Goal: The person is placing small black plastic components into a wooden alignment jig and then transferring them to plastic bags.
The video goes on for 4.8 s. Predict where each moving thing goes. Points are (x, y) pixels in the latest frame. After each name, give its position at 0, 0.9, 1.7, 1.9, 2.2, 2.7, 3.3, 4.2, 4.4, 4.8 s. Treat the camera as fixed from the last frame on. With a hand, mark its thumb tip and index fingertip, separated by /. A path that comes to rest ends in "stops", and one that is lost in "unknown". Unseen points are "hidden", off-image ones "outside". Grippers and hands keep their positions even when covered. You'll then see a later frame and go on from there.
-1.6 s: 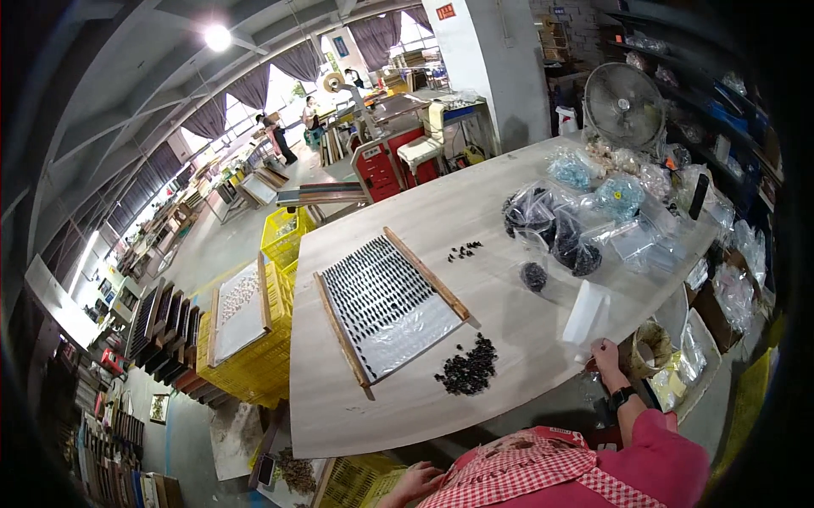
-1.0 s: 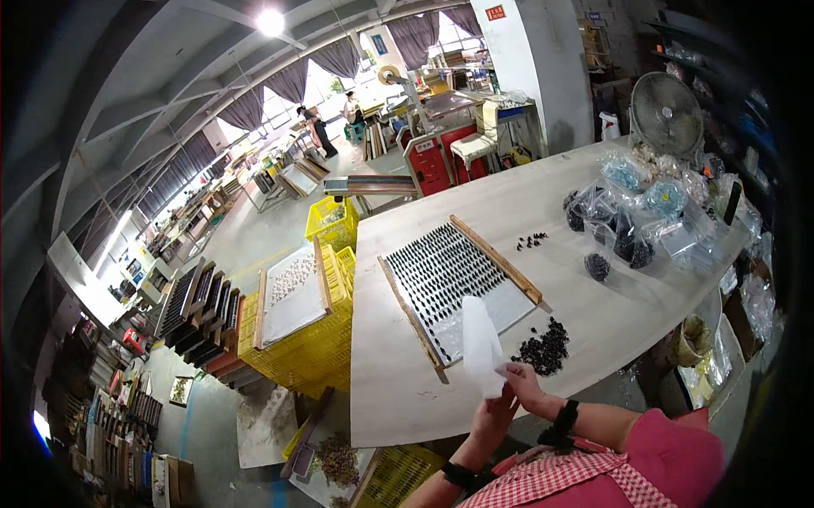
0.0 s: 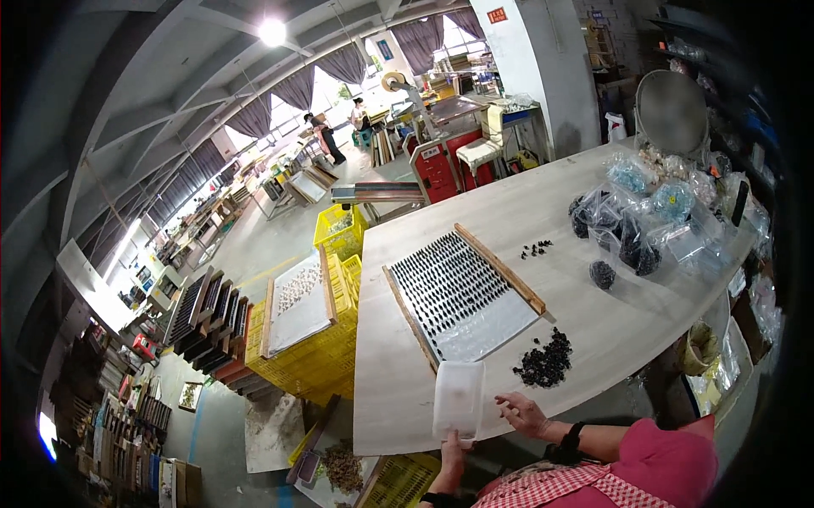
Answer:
white translucent plastic scoop: (458, 399) (477, 398) (524, 373) (529, 374) (511, 392) (506, 421) (534, 388) (516, 381) (541, 376) (520, 372)
pile of small black plastic components: (546, 361) (540, 367) (543, 363) (535, 373) (508, 393) (502, 419) (533, 385) (510, 387) (538, 380) (517, 376)
left hand: (453, 429)/(459, 425) (448, 403)/(440, 395) (499, 379)/(485, 377) (504, 383)/(498, 380) (481, 405)/(483, 402) (474, 433)/(469, 421) (507, 400)/(496, 392) (491, 401)/(489, 396) (513, 392)/(509, 385) (496, 393)/(496, 386)
right hand: (504, 409)/(499, 398) (554, 347)/(563, 325) (540, 331)/(542, 340) (522, 350)/(522, 358) (547, 327)/(540, 320) (558, 368)/(544, 365) (550, 351)/(546, 351) (571, 361)/(570, 359) (572, 351)/(569, 348) (607, 354)/(604, 347)

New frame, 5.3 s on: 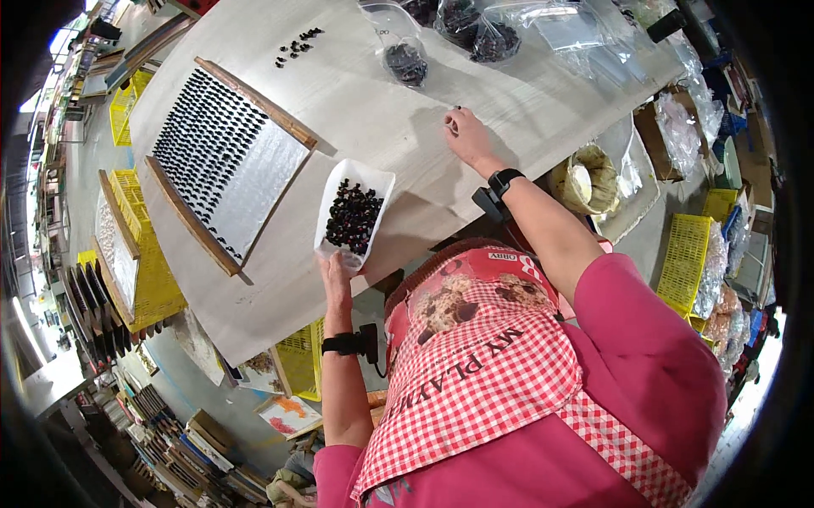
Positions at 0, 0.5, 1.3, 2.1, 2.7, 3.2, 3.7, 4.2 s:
white translucent plastic scoop: (355, 213) (370, 174) (519, 42) (473, 96) (447, 138) (388, 101) (468, 55) (486, 95)
pile of small black plastic components: (354, 216) (369, 176) (516, 57) (484, 101) (452, 138) (356, 111) hidden hidden
small clear zip bag of black components: (403, 58) (403, 58) (403, 58) (375, 120) (373, 133) (348, 127) (360, 119) (368, 140)
left hand: (337, 251)/(330, 237) (348, 210)/(338, 192) (371, 20)/(356, 24) (365, 127)/(368, 89) (362, 163)/(374, 106) (342, 148)/(341, 89) (345, 142)/(331, 116) (361, 171)/(359, 169)
right hand: (442, 130)/(443, 109) (418, 119)/(415, 112) (554, 101)/(540, 71) (547, 100)/(513, 78) (492, 103)/(467, 103) (364, 63)/(420, 71) (503, 56)/(500, 64) (438, 107)/(406, 79)

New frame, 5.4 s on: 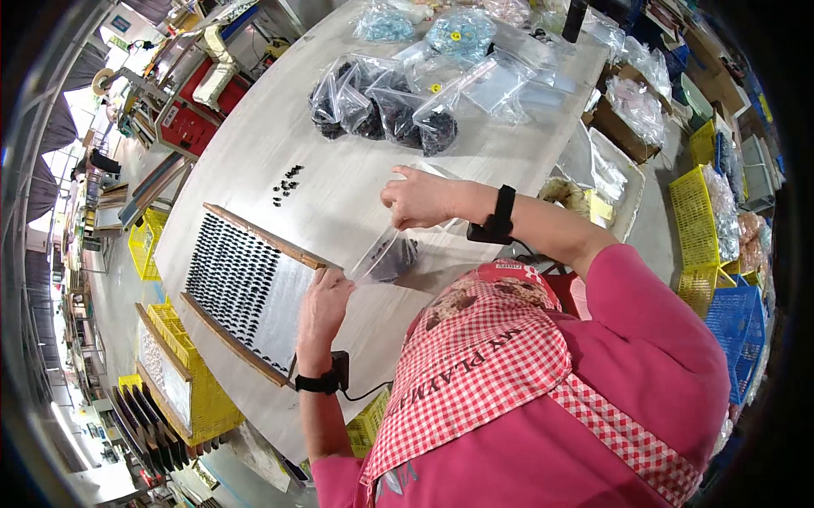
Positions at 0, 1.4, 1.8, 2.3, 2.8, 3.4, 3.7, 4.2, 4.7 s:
small clear zip bag of black components: (389, 255) hidden (365, 275) (365, 280) (382, 279) (388, 276) (388, 276) (359, 265) (342, 124)
left hand: (352, 289)/(349, 287) (346, 282)/(340, 280) (359, 283)/(354, 285) (356, 289)/(355, 289) (348, 305)/(346, 308) (345, 315)/(341, 311) (366, 298)/(356, 281) (335, 234)/(333, 242) (341, 143)/(333, 139)
right hand: (405, 228)/(406, 227) (352, 285)/(351, 279) (372, 285)/(371, 282) (373, 283)/(374, 280) (390, 262)/(391, 259) (443, 186)/(448, 183) (426, 226)/(410, 211) (469, 231)/(457, 222) (491, 217)/(482, 208)

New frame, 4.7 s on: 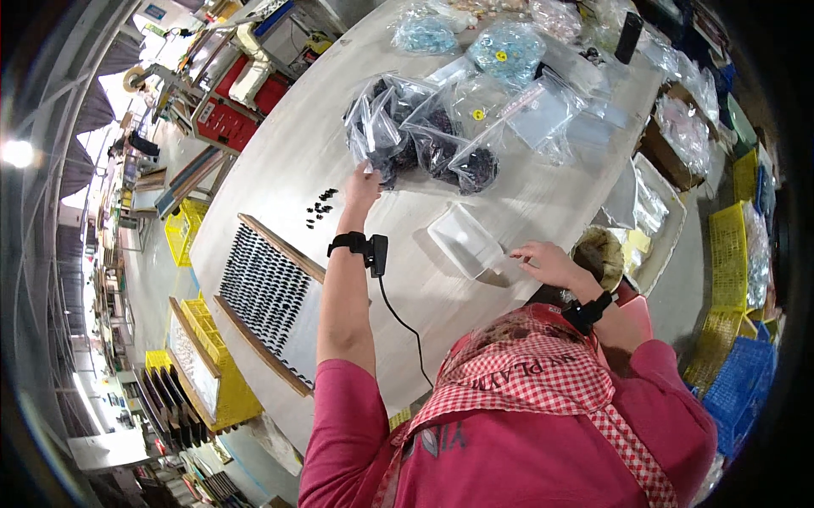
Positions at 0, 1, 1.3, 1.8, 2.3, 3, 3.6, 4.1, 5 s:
wooden alignment jig with rows of black components: (277, 301) (277, 301) (282, 301) (309, 333) (318, 335) stops
left hand: (378, 171)/(370, 164) (310, 382)/(298, 383) (311, 363)/(304, 364) (345, 401)/(332, 396) (301, 406)/(291, 409) stops
right hand: (523, 267)/(514, 255) (460, 258)/(453, 237) (402, 315)/(395, 300) (403, 313)/(399, 303) (379, 333)/(371, 323) (392, 320)/(374, 307) (388, 326)/(371, 315) (383, 334)/(366, 325) (364, 350)/(350, 343)

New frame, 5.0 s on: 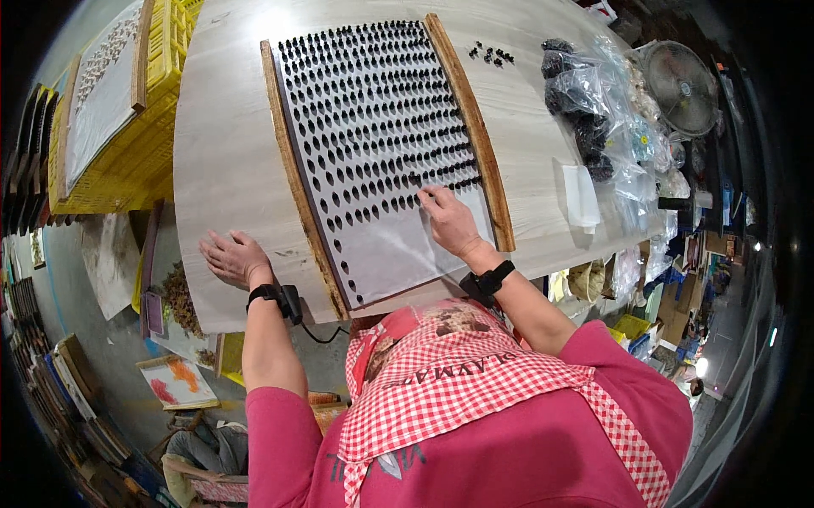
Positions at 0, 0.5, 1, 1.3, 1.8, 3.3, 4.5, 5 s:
left hand: (231, 233)/(208, 232) (232, 230)/(209, 230) (233, 229)/(210, 229) (234, 230)/(212, 231) (236, 233)/(216, 234) (235, 224)/(213, 221) (441, 397)/(440, 398) (344, 427)/(341, 424)
right hand: (430, 213)/(422, 194) (412, 215)/(401, 198) (400, 220)/(380, 204) (389, 220)/(372, 207) (353, 224)/(349, 217) (429, 237)/(422, 226) (370, 351)/(366, 357) (375, 398)/(367, 399)

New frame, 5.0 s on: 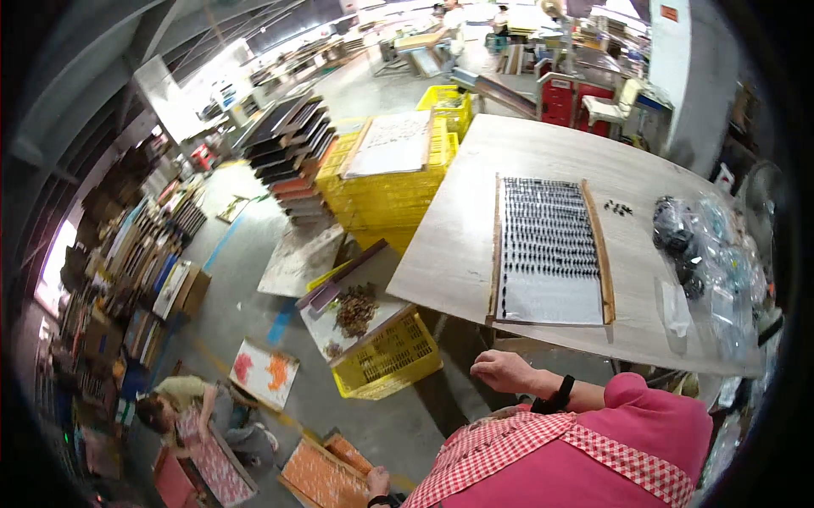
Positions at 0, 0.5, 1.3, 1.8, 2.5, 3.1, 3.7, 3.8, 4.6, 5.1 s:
left hand: (387, 470)/(385, 468) (547, 376)/(558, 357) (534, 394)/(548, 372) (533, 397)/(546, 379) (514, 395)/(525, 374) (548, 393)/(560, 376) (554, 370)/(556, 359) (563, 364)/(569, 358) (476, 247)/(475, 236) (475, 247)/(467, 235)

